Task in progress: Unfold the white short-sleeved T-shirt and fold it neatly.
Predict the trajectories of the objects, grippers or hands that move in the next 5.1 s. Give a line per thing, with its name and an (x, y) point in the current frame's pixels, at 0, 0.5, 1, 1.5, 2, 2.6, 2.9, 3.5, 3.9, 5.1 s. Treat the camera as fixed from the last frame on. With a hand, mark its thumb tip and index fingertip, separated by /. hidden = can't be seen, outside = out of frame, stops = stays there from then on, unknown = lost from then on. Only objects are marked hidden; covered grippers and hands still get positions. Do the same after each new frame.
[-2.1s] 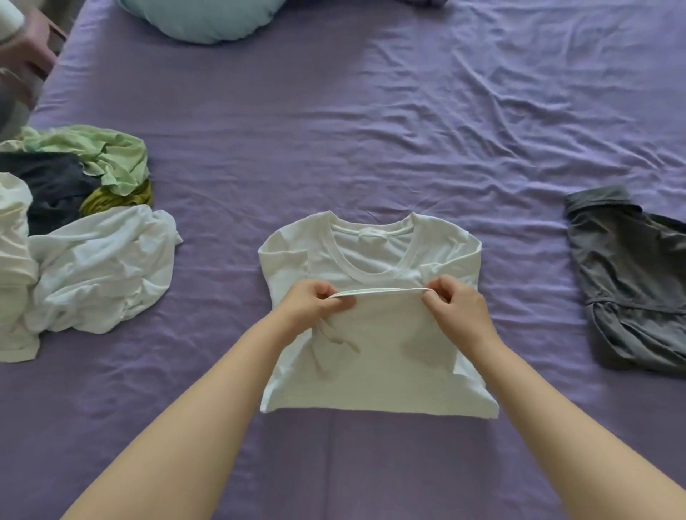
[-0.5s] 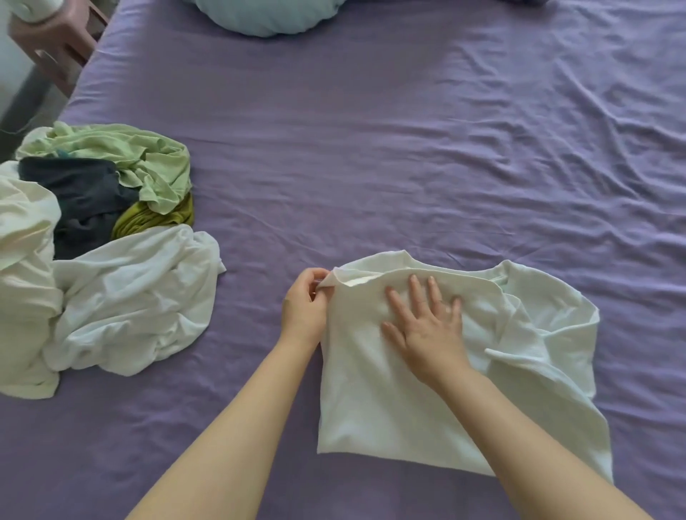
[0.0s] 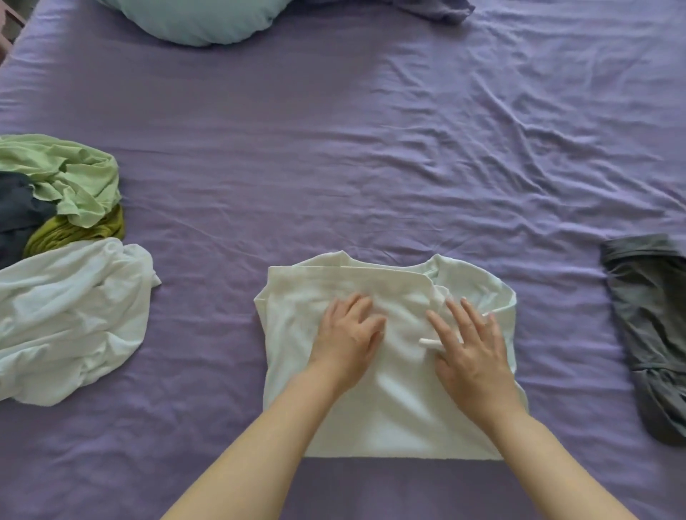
white short-sleeved T-shirt: (391, 359) (400, 357) (394, 351) (357, 364) (312, 365) (318, 359) (403, 379) outside outside outside
left hand: (378, 329)/(378, 323) (466, 329)/(463, 294) (482, 327)/(469, 288) (367, 298)/(399, 302) (278, 325)/(274, 324) (291, 323)/(288, 323) (355, 312)/(366, 313) outside outside outside
right hand: (446, 364)/(436, 321) (513, 300)/(518, 299) (494, 348)/(518, 324) (363, 356)/(389, 294) (327, 359)/(330, 319) (354, 361)/(354, 353) (439, 360)/(424, 328) outside outside outside

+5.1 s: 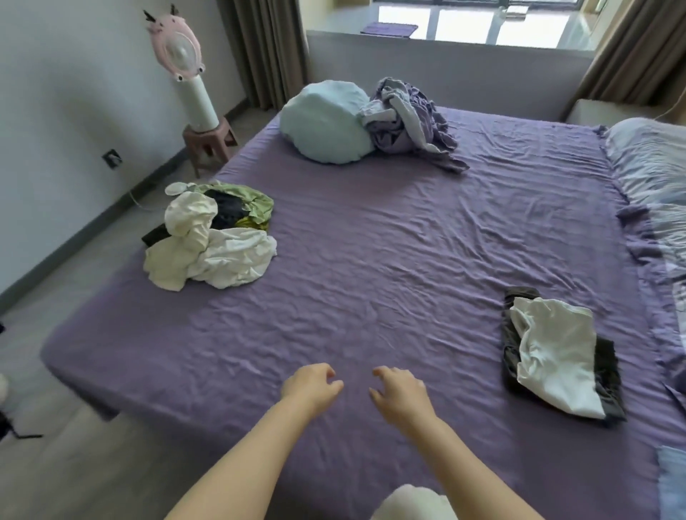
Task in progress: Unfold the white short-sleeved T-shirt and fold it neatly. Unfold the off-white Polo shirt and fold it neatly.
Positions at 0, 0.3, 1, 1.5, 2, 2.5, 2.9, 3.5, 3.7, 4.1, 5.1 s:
off-white polo shirt with orange logo: (180, 240) (180, 240) (180, 240) (180, 240) (180, 240) (180, 240) (181, 223) (156, 220) (153, 220) (204, 243) (84, 295)
left hand: (341, 376)/(333, 370) (208, 428)/(208, 421) (45, 431)/(50, 435) (79, 316)/(82, 320) (134, 230)/(138, 237) (171, 218)/(171, 222) (169, 199)/(171, 199) (158, 203)/(173, 191) (137, 179)/(146, 166) (188, 189)/(185, 190) (74, 194)/(105, 176)
right hand: (370, 383)/(373, 365) (260, 418)/(269, 395) (131, 401)/(146, 388) (183, 295)/(193, 291) (172, 234)/(183, 232) (170, 209)/(183, 198) (185, 199)/(188, 201) (171, 183)/(173, 182) (163, 177)/(149, 171) (208, 169)/(189, 160) (107, 188)/(89, 195)

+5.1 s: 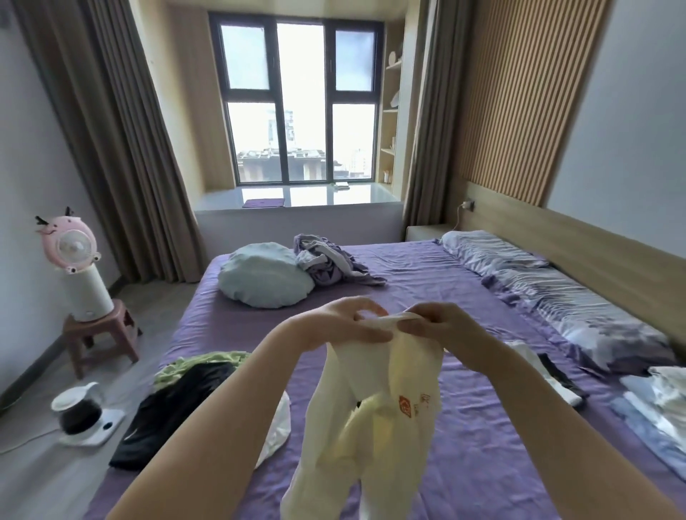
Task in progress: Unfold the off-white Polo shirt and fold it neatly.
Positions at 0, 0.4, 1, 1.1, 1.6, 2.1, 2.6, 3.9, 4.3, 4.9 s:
off-white polo shirt with orange logo: (370, 429) (401, 436) (508, 384) (523, 384) (567, 389) (558, 378) (550, 377) (528, 360) (525, 381) (520, 434)
left hand: (390, 334)/(389, 319) (379, 322)/(383, 321) (481, 321)/(474, 321) (477, 315)/(471, 318) (514, 270)/(529, 278) (537, 290)/(524, 266) (524, 303)/(528, 299) (526, 287)/(526, 286) (468, 271)/(483, 267) (478, 311)/(476, 320)
right hand: (397, 325)/(400, 330) (415, 338)/(435, 332) (518, 263)/(515, 262) (535, 271)/(530, 269) (584, 281)/(555, 265) (561, 272)/(555, 267) (567, 268)/(559, 262) (546, 264)/(522, 263) (547, 264)/(544, 261) (541, 302)/(540, 308)

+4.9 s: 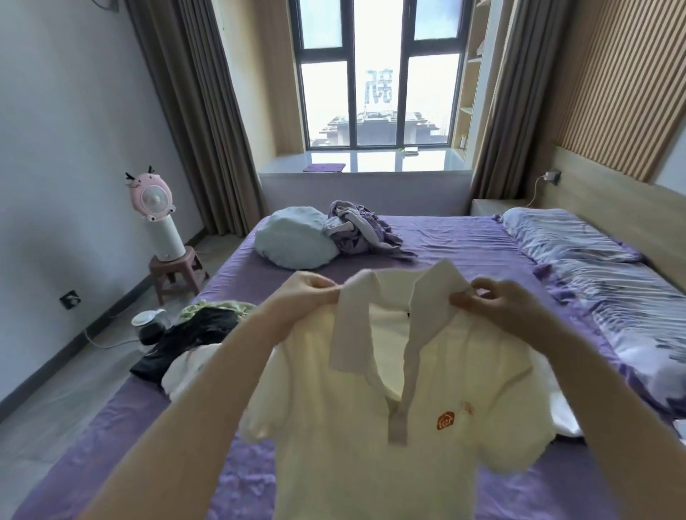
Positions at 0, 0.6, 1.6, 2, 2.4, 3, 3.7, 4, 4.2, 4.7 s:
off-white polo shirt with orange logo: (386, 440) (373, 431) (369, 397) (375, 393) (386, 388) (388, 379) (381, 392) (381, 404) (381, 404) (371, 395)
left hand: (352, 294)/(348, 303) (364, 382)/(358, 384) (362, 338)/(363, 334) (415, 355)/(417, 355) (415, 338)/(415, 341) (467, 365)/(465, 366) (438, 375)/(444, 370) (390, 375)/(396, 371) (368, 369)/(372, 367) (315, 373)/(305, 378)
right hand: (450, 297)/(454, 303) (421, 371)/(428, 380) (421, 370)/(424, 365) (434, 377)/(445, 379) (464, 369)/(467, 363) (468, 364)/(464, 360) (462, 374)/(458, 371) (434, 389)/(428, 377) (388, 388)/(383, 375) (317, 361)/(314, 352)

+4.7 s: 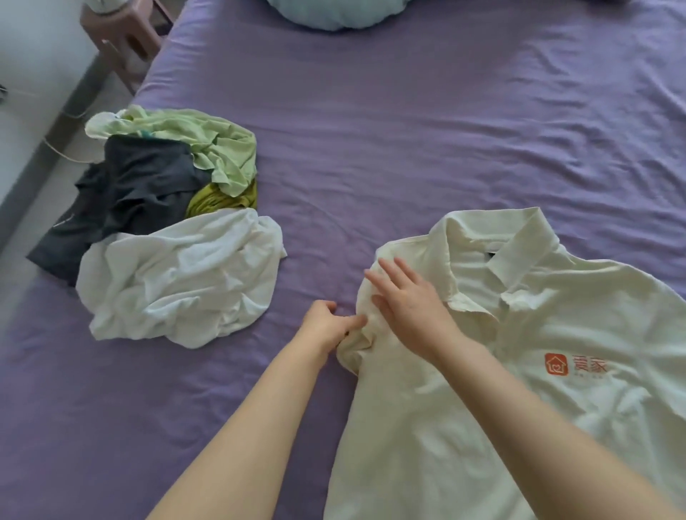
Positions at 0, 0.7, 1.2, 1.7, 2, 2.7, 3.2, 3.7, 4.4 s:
off-white polo shirt with orange logo: (504, 407) (472, 399) (478, 403) (469, 413) (457, 421) (463, 429) (452, 408) (438, 373) (446, 357)
left hand: (368, 318)/(345, 310) (342, 310)/(332, 287) (356, 322)/(349, 301) (294, 294)/(324, 305) (308, 327)/(315, 313) (295, 320)/(294, 329) (279, 343)/(273, 345) (316, 332)/(303, 328) (296, 308)/(288, 293)
right hand: (375, 293)/(367, 267) (371, 271)/(365, 266) (373, 284)/(364, 274) (361, 283)/(346, 292) (322, 316)/(323, 317) (330, 259)/(335, 265) (322, 268)/(310, 267) (293, 289)/(290, 280) (369, 242)/(360, 230)

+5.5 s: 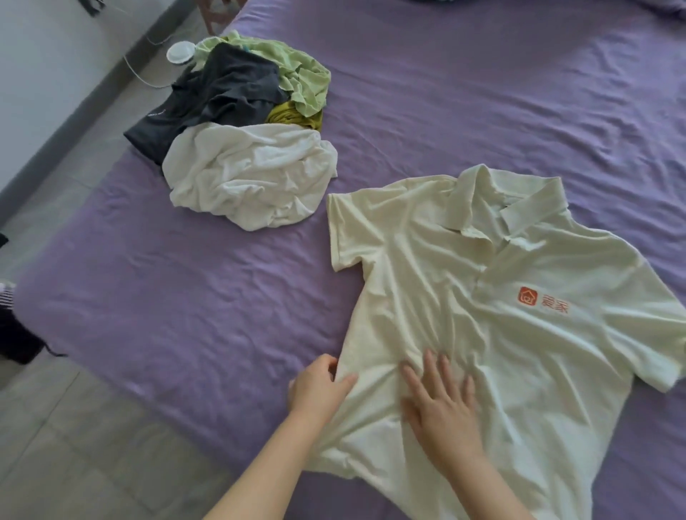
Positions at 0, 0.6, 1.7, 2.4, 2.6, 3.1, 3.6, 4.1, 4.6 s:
off-white polo shirt with orange logo: (482, 343) (476, 380) (471, 427) (473, 443) (472, 429) (467, 410) (465, 411) (469, 421) (461, 406)
left hand: (355, 369)/(341, 370) (337, 472)/(324, 459) outside outside outside outside outside/(404, 517) outside (434, 444)/(443, 413)
right hand: (403, 414)/(405, 379) outside/(445, 490) outside outside outside outside outside outside (508, 478)/(500, 448)

